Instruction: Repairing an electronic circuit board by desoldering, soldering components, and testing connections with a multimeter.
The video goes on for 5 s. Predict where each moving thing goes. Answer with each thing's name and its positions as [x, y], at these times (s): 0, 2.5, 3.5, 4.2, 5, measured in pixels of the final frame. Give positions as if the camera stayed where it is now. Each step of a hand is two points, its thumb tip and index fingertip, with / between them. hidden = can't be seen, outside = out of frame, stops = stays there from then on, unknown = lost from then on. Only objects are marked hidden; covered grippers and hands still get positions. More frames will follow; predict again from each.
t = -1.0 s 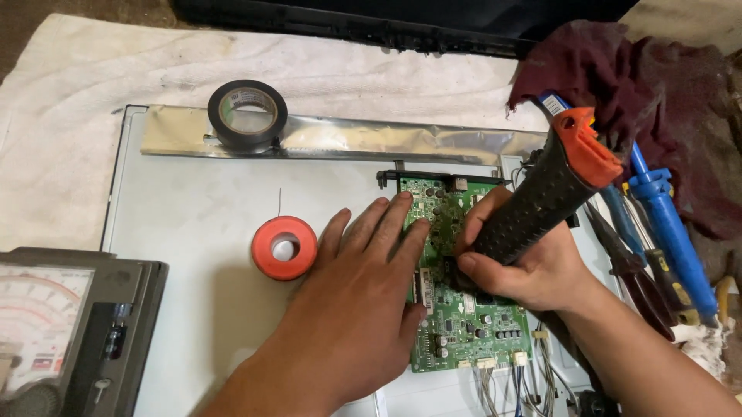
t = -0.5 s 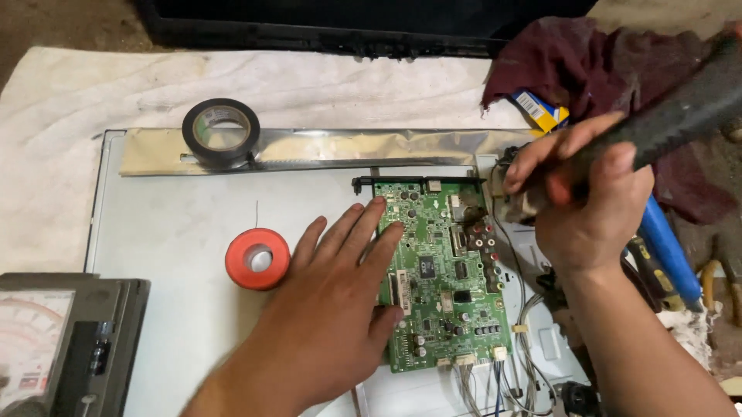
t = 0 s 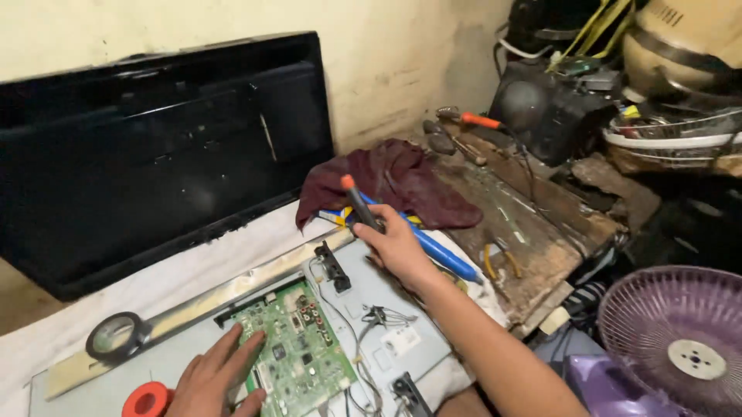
green circuit board: [290, 353] [376, 403] [311, 358] [308, 398] [301, 376]
black and orange hand tool: [362, 206] [477, 216] stops
metal bracket with two speakers: [371, 319] [411, 235] [292, 286] stops
thin grey wires with black connectors: [385, 317] hidden hidden [382, 178] hidden
left hand: [269, 384]/[265, 333] outside/[262, 406] [264, 410]/[234, 391] outside/[236, 412] outside/[244, 408]
right hand: [357, 225]/[360, 219] [555, 277]/[549, 258] [400, 281]/[392, 257] [397, 176]/[394, 177] [484, 239]/[465, 232]

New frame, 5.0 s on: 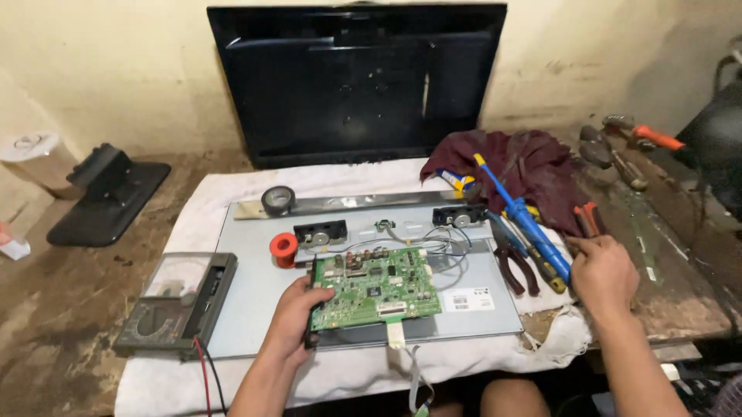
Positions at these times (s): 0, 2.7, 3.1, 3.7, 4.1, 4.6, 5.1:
green circuit board: [373, 286] [381, 268] stops
black multimeter probe: hidden [474, 363] [438, 244] [377, 276] [369, 276] [377, 279] [370, 275]
right hand: [587, 255]/[568, 243] [454, 356]/[435, 343] [421, 233]/[419, 231] [362, 274]/[360, 265] [362, 276]/[361, 271] [363, 275]/[360, 271] [356, 275]/[356, 271]

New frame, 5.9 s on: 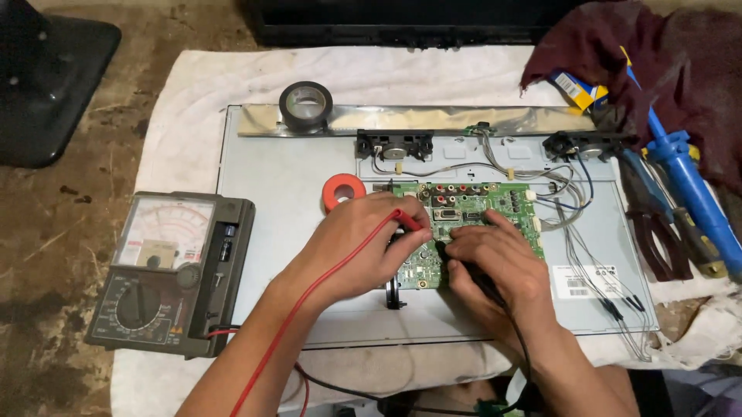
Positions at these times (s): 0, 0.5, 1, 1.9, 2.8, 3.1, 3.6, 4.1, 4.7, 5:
black multimeter probe: [473, 273] [476, 275] [475, 281] [524, 239] [478, 285] [486, 287] [485, 289] [485, 286] [487, 282] [477, 273]
right hand: [450, 257]/[448, 258] [451, 262]/[451, 262] [450, 265]/[448, 263] [530, 244]/[531, 234] [461, 280]/[457, 273] [464, 279]/[461, 271] [462, 280]/[460, 274] [465, 282]/[459, 276] [470, 281]/[467, 269] [471, 280]/[462, 258]

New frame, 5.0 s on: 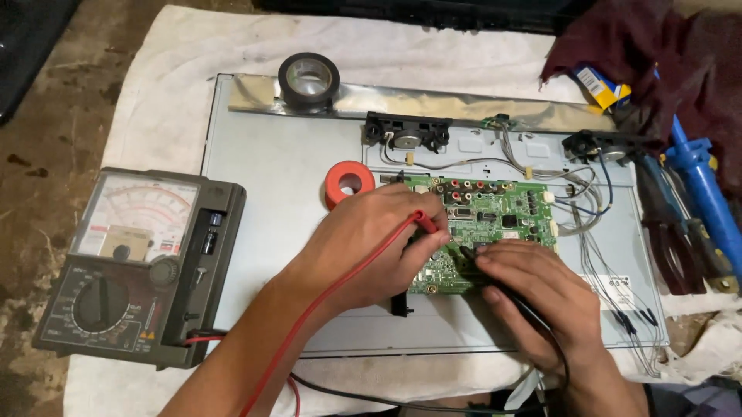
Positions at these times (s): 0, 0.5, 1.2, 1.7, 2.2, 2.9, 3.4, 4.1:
black multimeter probe: [496, 281] [501, 274] [497, 279] [504, 289] [525, 287] [520, 279] [590, 245] [556, 239]
left hand: [442, 232]/[435, 236] [444, 235]/[437, 234] [447, 232]/[438, 233] [451, 236]/[445, 234] [463, 239]/[456, 236] [461, 237]/[450, 236] [469, 217]/[464, 209] [452, 212]/[452, 208]
right hand: [489, 289]/[479, 264] [495, 280]/[478, 253] [485, 281]/[471, 254] [489, 283]/[473, 258] [509, 277]/[495, 260] [502, 276]/[489, 259] [610, 265]/[574, 238] [548, 249]/[549, 221]

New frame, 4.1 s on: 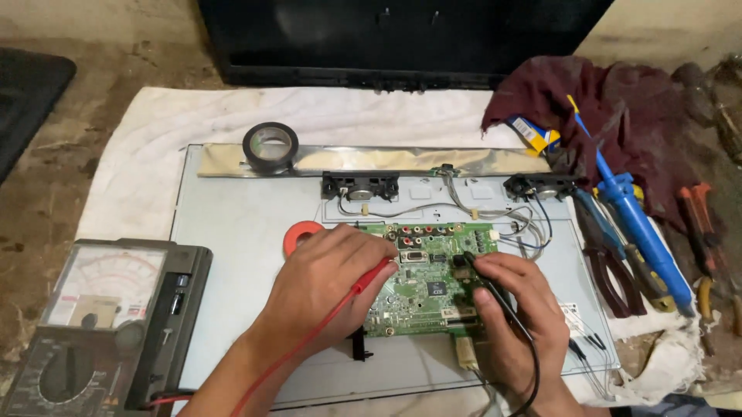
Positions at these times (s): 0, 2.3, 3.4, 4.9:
red solder spool: [301, 237] [307, 263] [374, 273] hidden
orange-handled soldering iron: hidden hidden [519, 289] [542, 266]
left hand: [393, 266]/[392, 262] [328, 278]/[318, 242] [396, 267]/[390, 272] [358, 242]/[362, 245]
right hand: [481, 293]/[480, 267] outside [480, 308]/[506, 278] [506, 338]/[527, 254]

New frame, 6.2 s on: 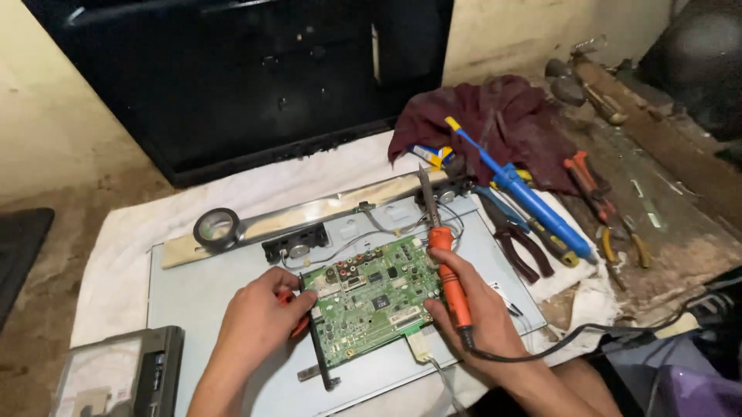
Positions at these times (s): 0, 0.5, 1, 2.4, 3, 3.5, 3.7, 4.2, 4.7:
green circuit board: [371, 301] [365, 326] [362, 290] [367, 275] [367, 277] [369, 279] [368, 280] [371, 283] [371, 286]
metal bracket with two speakers: [369, 226] [307, 251] [293, 258] [299, 255] stops
red solder spool: [292, 313] [290, 387] [325, 381] hidden hidden hidden hidden hidden hidden
orange-handled soldering iron: [448, 269] [437, 237] [426, 204] [514, 289] [491, 286] [501, 296] [505, 300] [514, 306] [503, 298]
left hand: [313, 294]/[298, 293] [310, 360]/[292, 381] [343, 356]/[328, 362] [348, 303]/[354, 302] [356, 291]/[359, 297] [357, 292]/[359, 301] [356, 295]/[359, 303] [348, 309]/[360, 307] [353, 315]/[365, 307]
right hand: [426, 303]/[431, 254] [418, 270]/[420, 218] [409, 233]/[408, 198] [528, 282]/[516, 283] [509, 282]/[499, 283] [515, 289]/[502, 284] [513, 297]/[507, 288] [533, 298]/[515, 291] [524, 289]/[502, 283]

